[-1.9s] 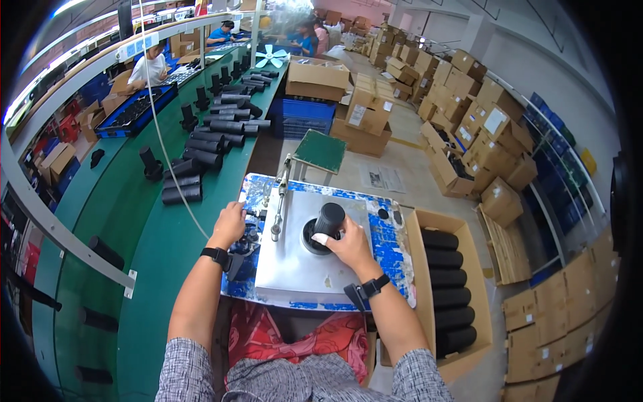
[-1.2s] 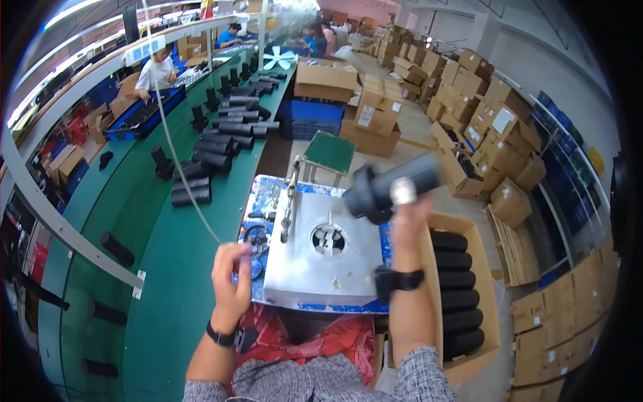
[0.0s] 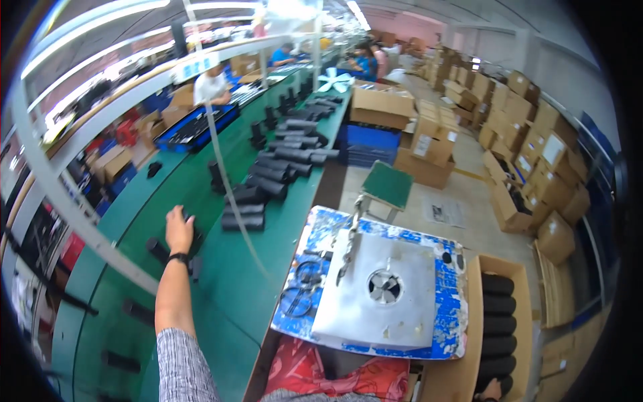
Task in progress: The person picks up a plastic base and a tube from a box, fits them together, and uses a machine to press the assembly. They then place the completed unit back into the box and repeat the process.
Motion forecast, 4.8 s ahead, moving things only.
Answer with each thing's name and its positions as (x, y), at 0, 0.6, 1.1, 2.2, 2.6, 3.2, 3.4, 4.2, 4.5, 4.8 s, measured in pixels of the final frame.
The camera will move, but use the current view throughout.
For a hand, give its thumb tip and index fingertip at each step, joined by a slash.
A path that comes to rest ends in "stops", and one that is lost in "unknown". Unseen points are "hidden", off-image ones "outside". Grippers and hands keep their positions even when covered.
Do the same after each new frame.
black tube with ring base: (189, 231) (214, 229) stops
black plastic ring base: hidden hidden hidden (504, 365) (405, 350) (370, 337) (381, 316) (383, 279) stops
left hand: (191, 220)/(181, 206) (229, 302)/(213, 284) (279, 348)/(276, 336) (320, 365)/(319, 353) (382, 353)/(385, 336) (365, 339)/(363, 321) (372, 319)/(368, 299) (374, 278)/(367, 267) (324, 257)/(320, 256) (298, 239)/(304, 250)
right hand: (475, 395)/(494, 381) (486, 392)/(495, 387) (489, 383)/(493, 381) (508, 375)/(520, 364) (392, 368)/(412, 344) (376, 345)/(390, 327) (381, 324)/(402, 305) (388, 284)/(401, 267) (378, 296)/(401, 271) (373, 298)/(399, 271)

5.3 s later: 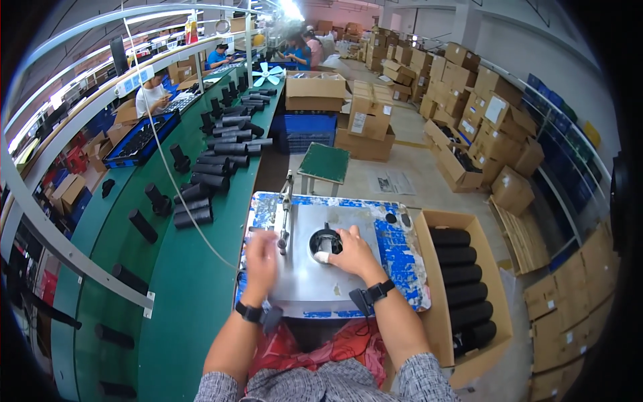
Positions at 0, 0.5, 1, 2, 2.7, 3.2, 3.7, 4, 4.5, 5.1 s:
black plastic tube: (143, 225) (143, 225) (143, 225) (149, 221) (345, 224) (329, 230) (330, 234) (328, 233) (330, 233) (305, 259)
black plastic ring base: (325, 244) (323, 244) (325, 244) (325, 249) (325, 249) (325, 249) (325, 249) (325, 249) (325, 249) (288, 245)
left hand: (276, 243)/(278, 234) (327, 263)/(325, 258) (329, 262)/(328, 256) (149, 215)/(144, 202) (294, 292)/(292, 279) (293, 294)/(297, 287) (290, 292)/(294, 286) (257, 240)/(258, 234) (260, 233)/(258, 225) (265, 320)/(249, 304)
right hand: (324, 256)/(341, 232) (334, 241)/(336, 230) (335, 240)/(337, 226) (329, 294)/(341, 290) (333, 233)/(346, 215) (321, 242)/(342, 222) (327, 250)/(330, 223) (323, 245)/(337, 222) (324, 248)/(337, 229) (329, 275)/(339, 242)

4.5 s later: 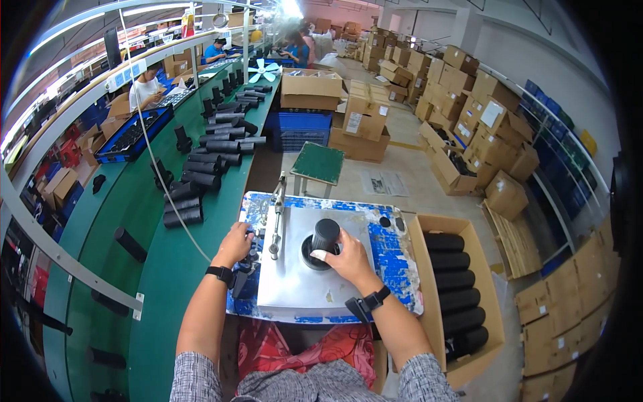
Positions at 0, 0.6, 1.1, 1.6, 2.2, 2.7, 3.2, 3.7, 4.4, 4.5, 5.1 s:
black plastic tube: (325, 238) (305, 282) (210, 327) (123, 253) hidden hidden hidden (136, 239) stops
black plastic ring base: (320, 253) (281, 257) (222, 300) hidden hidden hidden hidden (147, 245) stops
black plastic ring base: hidden hidden hidden hidden hidden hidden (471, 300) (333, 302) (315, 281) (316, 269) (317, 248)
left hand: (251, 234)/(249, 226) (257, 330)/(239, 315) (246, 361)/(234, 349) (123, 239)/(111, 234) (190, 296)/(169, 283) (228, 323)/(216, 312) (261, 336)/(259, 326) (338, 308)/(331, 288) (312, 281)/(306, 267) (312, 272)/(305, 257) (309, 249)/(302, 240)
right hand: (317, 252)/(330, 233) (324, 288)/(336, 254) (462, 302)/(470, 292) (454, 343)/(469, 321) (462, 348)/(471, 340) (464, 343)/(473, 337) (473, 312)/(475, 311) (335, 326)/(335, 309) (323, 286)/(338, 269) (322, 276)/(338, 258) (325, 253)/(335, 235)

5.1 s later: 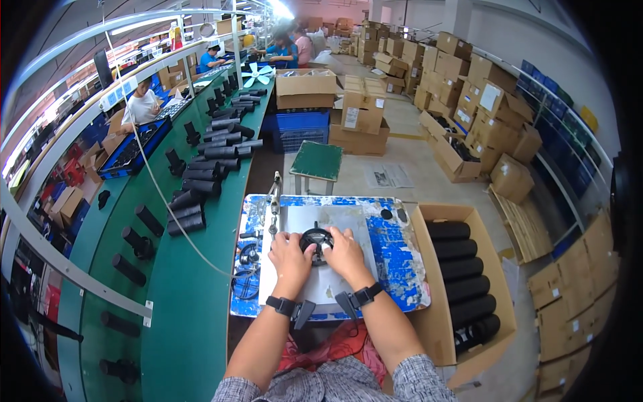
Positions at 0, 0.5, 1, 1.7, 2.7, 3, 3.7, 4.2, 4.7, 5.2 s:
black plastic tube: (149, 220) (149, 220) (149, 220) (149, 220) (149, 220) (149, 220) (149, 220) (139, 168) (285, 331) (331, 234)
left hand: (308, 247)/(301, 238) (231, 232)/(234, 233) (241, 230)/(243, 237) (240, 229)/(244, 235) (320, 268)/(318, 260) (323, 265)/(323, 257) (154, 201)/(151, 184) (148, 192)/(148, 176) (295, 338)/(284, 311) (287, 300)/(289, 285)
right hand: (325, 249)/(334, 230) (310, 269)/(328, 231) (325, 259)/(328, 246) (340, 247)/(332, 237) (329, 243)/(329, 233) (334, 241)/(334, 230) (334, 297)/(345, 290) (327, 291)/(340, 288) (282, 329)/(290, 293) (327, 235)/(344, 213)

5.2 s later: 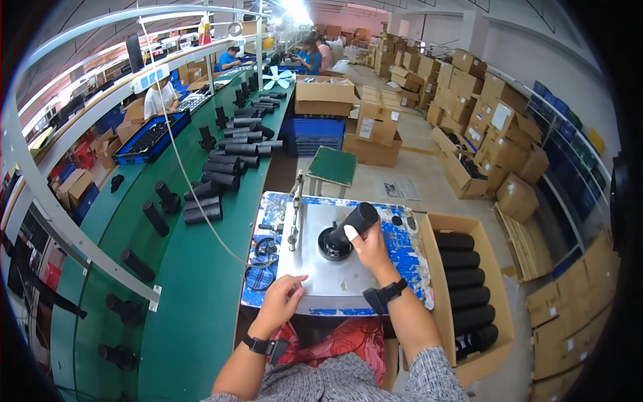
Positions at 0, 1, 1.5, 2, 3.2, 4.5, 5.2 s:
black plastic tube: (354, 226) (339, 233) (336, 231) (234, 308) (172, 187) stops
black plastic tube: (156, 218) (156, 218) (156, 218) (156, 218) (175, 199) hidden hidden
black plastic tube: (138, 265) (138, 265) (138, 265) (138, 265) (138, 265) (186, 247) (199, 242)
left hand: (303, 291)/(306, 277) (251, 234)/(254, 228) (257, 233)/(259, 220) (266, 312)/(247, 289) (169, 200)/(166, 195) (179, 250)/(167, 253) outside
right hand: (345, 232)/(361, 214) (331, 243)/(346, 222) (329, 242)/(342, 223) (261, 326)/(257, 289) (341, 283)/(343, 279) (369, 298)/(364, 288) (459, 354)/(459, 352)

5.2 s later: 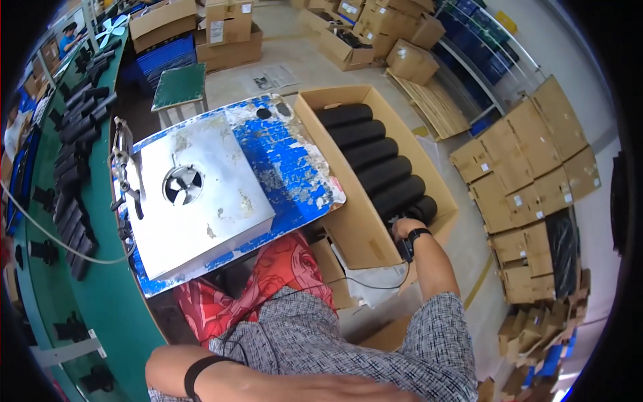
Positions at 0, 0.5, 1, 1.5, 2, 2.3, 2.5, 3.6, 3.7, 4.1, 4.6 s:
black plastic ring base: hidden hidden hidden (323, 216) (178, 266) (178, 283) (189, 270) (184, 179) (183, 181) (179, 182) (167, 189)
left hand: outside outside outside/(401, 400) (217, 277)/(229, 301) (165, 285)/(156, 269) (188, 283)/(170, 265) (198, 278)/(181, 255) (177, 182)/(164, 177) (171, 186)/(160, 183) (105, 209)/(110, 209) (98, 202)/(112, 210)
right hand: (399, 237)/(398, 233) (398, 240)/(397, 238) (403, 242)/(403, 240) (349, 228)/(336, 214) (208, 299)/(198, 279) (201, 295)/(186, 276) (206, 262)/(197, 235) (194, 179)/(199, 158) (195, 180)/(200, 157) (181, 203)/(193, 159) (178, 207)/(190, 161)

